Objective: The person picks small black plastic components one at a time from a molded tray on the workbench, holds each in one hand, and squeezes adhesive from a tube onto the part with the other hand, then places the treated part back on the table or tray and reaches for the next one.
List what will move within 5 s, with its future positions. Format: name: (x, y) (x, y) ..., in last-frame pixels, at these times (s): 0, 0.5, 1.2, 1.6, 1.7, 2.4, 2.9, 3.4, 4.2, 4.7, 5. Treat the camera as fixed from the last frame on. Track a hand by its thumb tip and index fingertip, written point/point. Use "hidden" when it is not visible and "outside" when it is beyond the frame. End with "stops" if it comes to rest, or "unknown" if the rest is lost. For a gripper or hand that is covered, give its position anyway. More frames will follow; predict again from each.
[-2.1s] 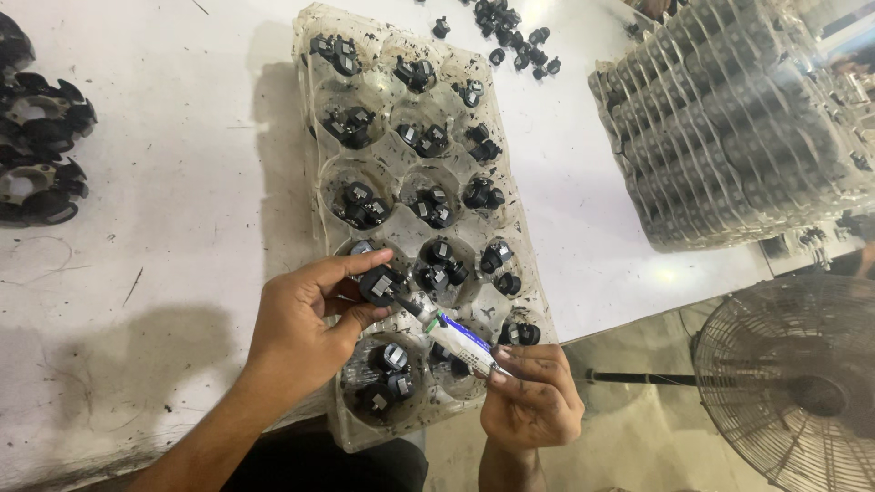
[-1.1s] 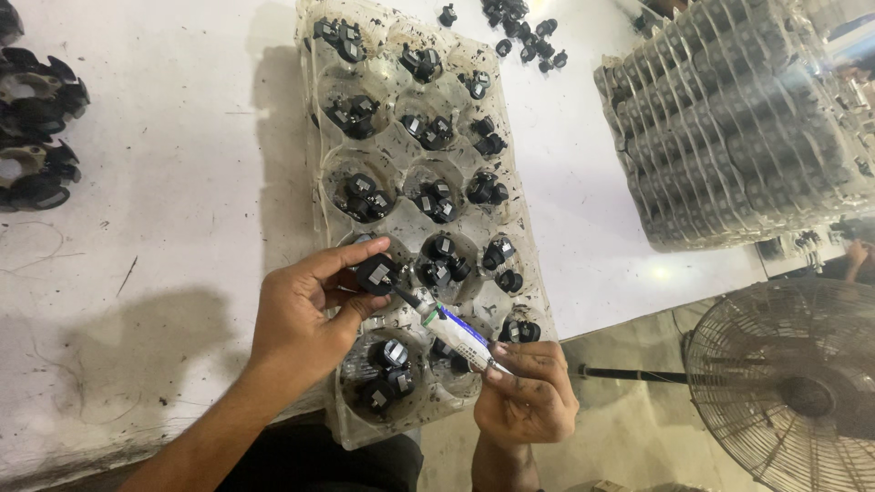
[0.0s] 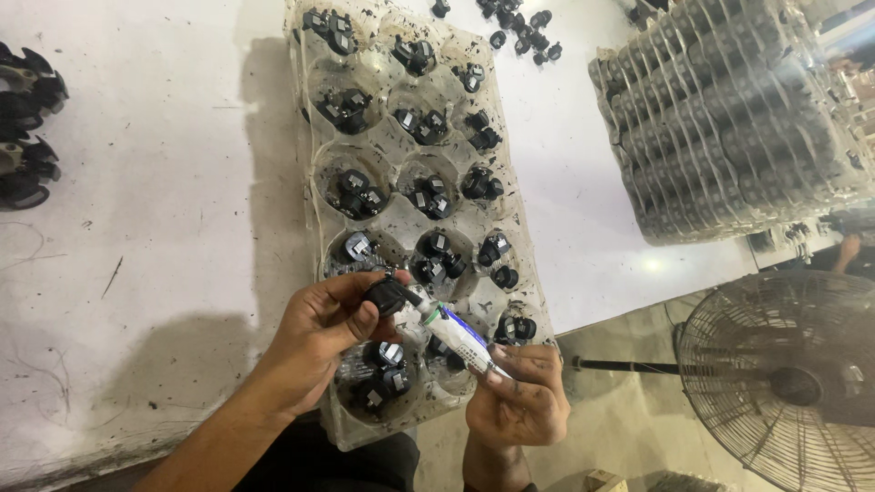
white adhesive tube: (458, 336) (457, 327) (524, 331) (541, 339) (546, 337) (525, 346) (483, 370) (467, 361) (470, 367) (486, 368) (478, 370)
small black plastic component: (387, 295) (377, 292) (335, 279) (336, 284) stops
small black plastic component: (427, 269) (427, 269) (427, 269) (427, 269) (424, 270) (408, 276) (401, 301) (399, 297) (398, 295) (410, 319) (413, 325)
left hand: (374, 306)/(388, 279) (373, 302)/(384, 273) (339, 309)/(301, 296) (409, 285)/(375, 271) (439, 290)/(415, 276) (424, 304)/(439, 267) (399, 319)/(418, 277) (390, 321)/(408, 274) (396, 321)/(408, 272) (407, 340)/(415, 301) (403, 338)/(411, 306)
right hand: (480, 354)/(497, 375) (486, 341)/(503, 354) (536, 356)/(560, 369) (559, 368)/(581, 372) (564, 369)/(584, 368) (536, 373)/(560, 375) (486, 390)/(520, 412) (480, 378)/(498, 401) (489, 386)/(498, 406) (494, 382)/(516, 413) (499, 394)/(505, 412)

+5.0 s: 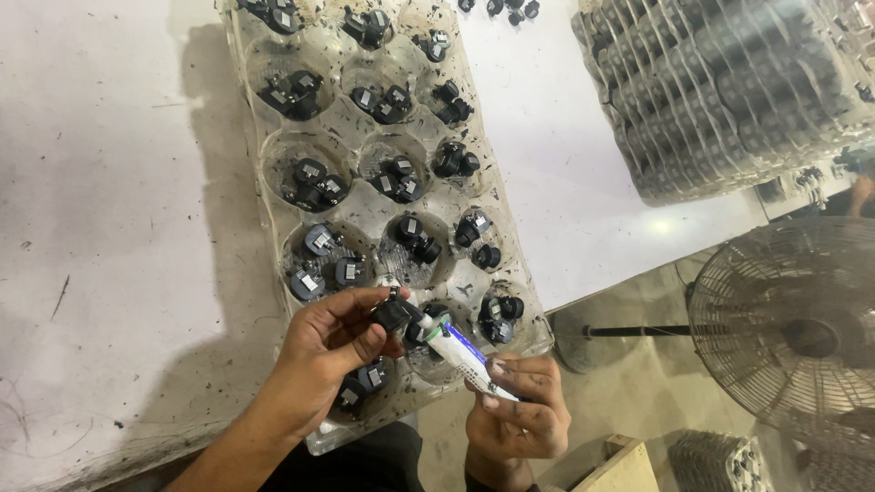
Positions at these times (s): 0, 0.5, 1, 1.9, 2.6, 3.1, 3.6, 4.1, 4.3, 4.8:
white adhesive tube: (462, 355) (456, 355) (539, 350) (568, 353) (492, 353) (482, 350) (486, 355) (483, 354) (480, 354) (488, 355)
small black plastic component: (394, 314) (385, 315) (408, 253) (406, 270) stops
small black plastic component: (407, 228) (407, 228) (408, 226) (409, 222) (427, 274) (421, 275) (420, 279) (415, 276) (411, 278) (423, 305)
left hand: (383, 329)/(391, 296) (369, 323)/(386, 298) (384, 262)/(413, 240) (394, 239)/(396, 211) (421, 297)/(434, 245) (416, 296)/(431, 252) (412, 302)/(431, 254) (409, 300)/(425, 251) (419, 304)/(423, 255) (418, 320)/(428, 288)
right hand: (485, 378)/(494, 396) (482, 379)/(492, 395) (545, 375)/(572, 395) (577, 376)/(598, 384) (495, 367)/(528, 401) (490, 360)/(508, 394) (500, 376)/(509, 398) (496, 380)/(505, 398) (496, 376)/(508, 399) (500, 371)/(512, 400)

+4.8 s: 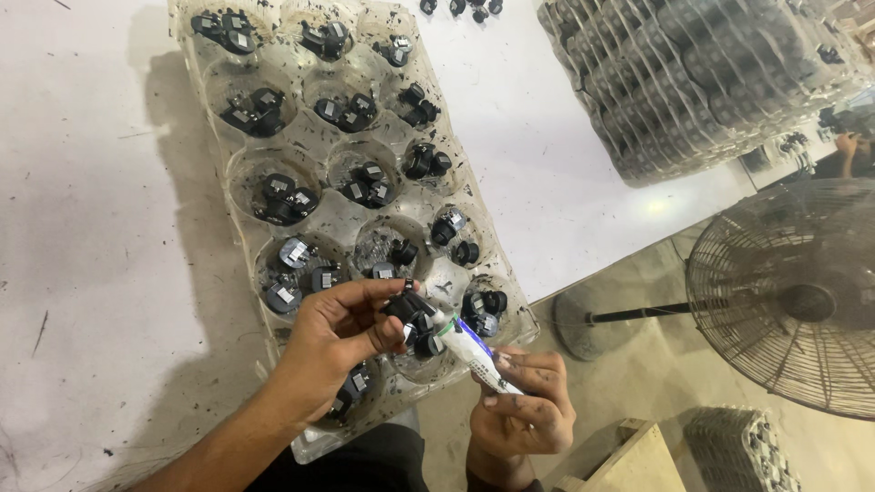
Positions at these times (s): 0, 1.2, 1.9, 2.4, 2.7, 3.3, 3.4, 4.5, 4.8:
white adhesive tube: (470, 351) (523, 342) (524, 352) (517, 353) (480, 358) (450, 363) stops
small black plastic component: (403, 307) (365, 226) (368, 231) (369, 236) stops
small black plastic component: (403, 253) (403, 253) (392, 247) (384, 243) (354, 288) (367, 303) (367, 303) (363, 303) (386, 324)
left hand: (400, 323)/(408, 290) (355, 248)/(361, 215) (406, 259)/(400, 254) (370, 251)/(370, 240) (353, 308)/(329, 281) (361, 320)/(367, 276) (360, 320)/(368, 277) (370, 331)/(369, 279) (380, 343)/(383, 302)
right hand: (482, 366)/(496, 393) (520, 356)/(541, 384) (522, 369)/(543, 393) (520, 373)/(540, 389) (478, 379)/(510, 396) (452, 374)/(486, 407) (450, 372)/(484, 406) (460, 372)/(481, 410) (461, 373)/(487, 413)

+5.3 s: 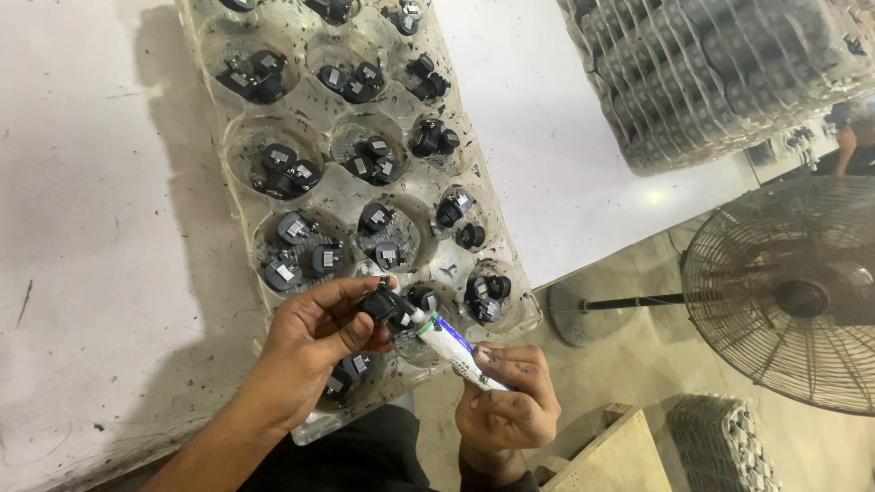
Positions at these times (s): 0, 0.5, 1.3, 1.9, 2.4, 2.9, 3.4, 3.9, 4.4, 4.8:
white adhesive tube: (451, 347) (476, 341) (538, 343) (512, 342) (458, 357) (447, 357) (448, 359) (445, 359) (455, 356) (452, 352)
small black plastic component: (383, 305) (377, 284) (394, 256) (409, 232) stops
small black plastic component: (403, 317) (403, 317) (403, 317) (391, 312) (371, 296) (372, 304) (371, 302) (373, 304) (389, 318) (381, 317)
left hand: (370, 319)/(379, 288) (377, 303)/(379, 265) (411, 283)/(397, 263) (387, 333)/(367, 311) (364, 317)/(373, 271) (370, 328)/(384, 280) (371, 329)/(379, 276) (376, 333)/(379, 282) (381, 336)/(393, 301) (372, 329)/(386, 299)
right hand: (465, 355)/(485, 398) (482, 353)/(507, 386) (534, 358)/(553, 391) (506, 358)/(540, 382) (454, 364)/(490, 398) (465, 358)/(491, 401) (464, 361)/(489, 402) (461, 364)/(489, 406) (466, 359)/(489, 398) (465, 360)/(488, 399)

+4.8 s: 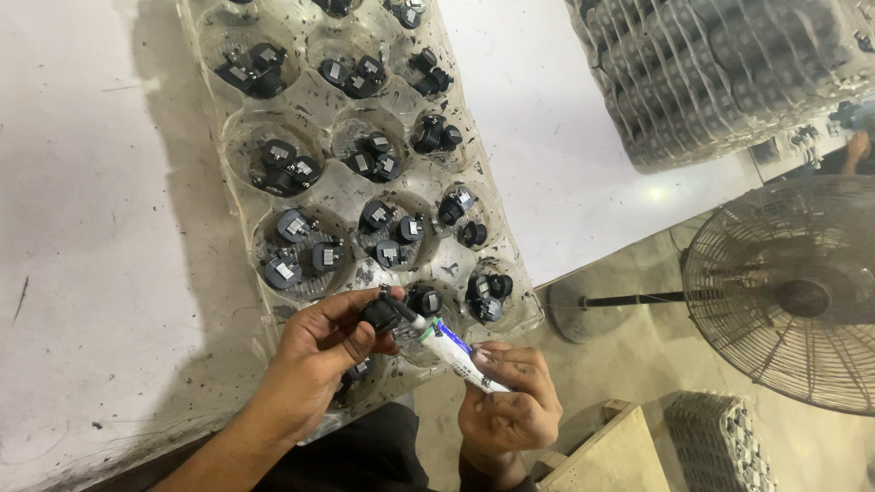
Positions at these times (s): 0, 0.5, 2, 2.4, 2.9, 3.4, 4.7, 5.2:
white adhesive tube: (453, 350) (537, 334) (483, 267) (470, 281) (474, 289) (475, 295) (481, 304) (565, 316)
small black plastic component: (381, 314) (395, 254) (405, 318) stops
small black plastic component: (424, 299) (424, 299) (378, 187) (399, 207) (404, 217) (400, 218) (408, 248) (434, 366)
left hand: (372, 326)/(386, 295) (392, 282)/(399, 241) (403, 198)/(397, 169) (399, 227)/(410, 180) (387, 237)/(410, 189) (386, 242)/(406, 193) (393, 252)/(416, 233) (411, 360)/(419, 355)
right hand: (466, 358)/(489, 397) (533, 339)/(561, 376) (479, 279)/(515, 307) (474, 291)/(505, 332) (485, 294)/(510, 340) (488, 302)/(509, 348) (497, 309)/(517, 358) (554, 325)/(583, 368)

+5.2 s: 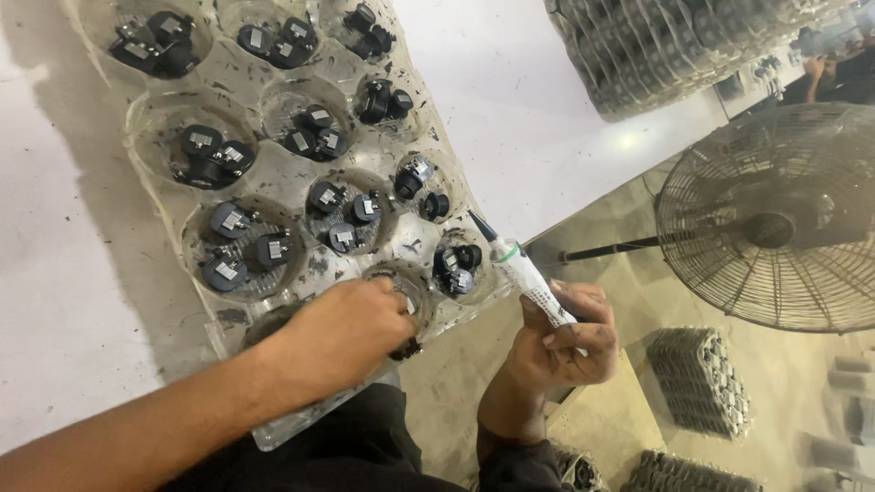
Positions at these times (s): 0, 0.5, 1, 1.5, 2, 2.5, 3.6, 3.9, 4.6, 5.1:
white adhesive tube: (533, 282) (525, 290) (530, 284) (451, 200) (419, 200) (422, 217) (437, 230) (439, 235) (429, 241) (532, 267)
small black plastic component: (405, 347) (389, 327) stops
small black plastic component: hidden hidden hidden (321, 105) (315, 120) (334, 150) (348, 171) (361, 190) (351, 194) (403, 274)
left hand: (383, 343)/(391, 336) (381, 319)/(389, 310) (419, 289)/(425, 272) (329, 134)/(304, 91) (313, 151)/(322, 94) (331, 179)/(345, 121) (347, 186)/(354, 147) (352, 202)/(367, 173) (338, 200)/(363, 181) (409, 301)/(383, 270)
right hand: (523, 292)/(556, 331) (520, 301)/(547, 336) (526, 296)/(550, 331) (451, 222)/(486, 248) (427, 213)/(462, 254) (444, 225)/(469, 270) (449, 239)/(474, 288) (462, 247)/(479, 292) (452, 249)/(477, 295) (525, 276)/(554, 319)

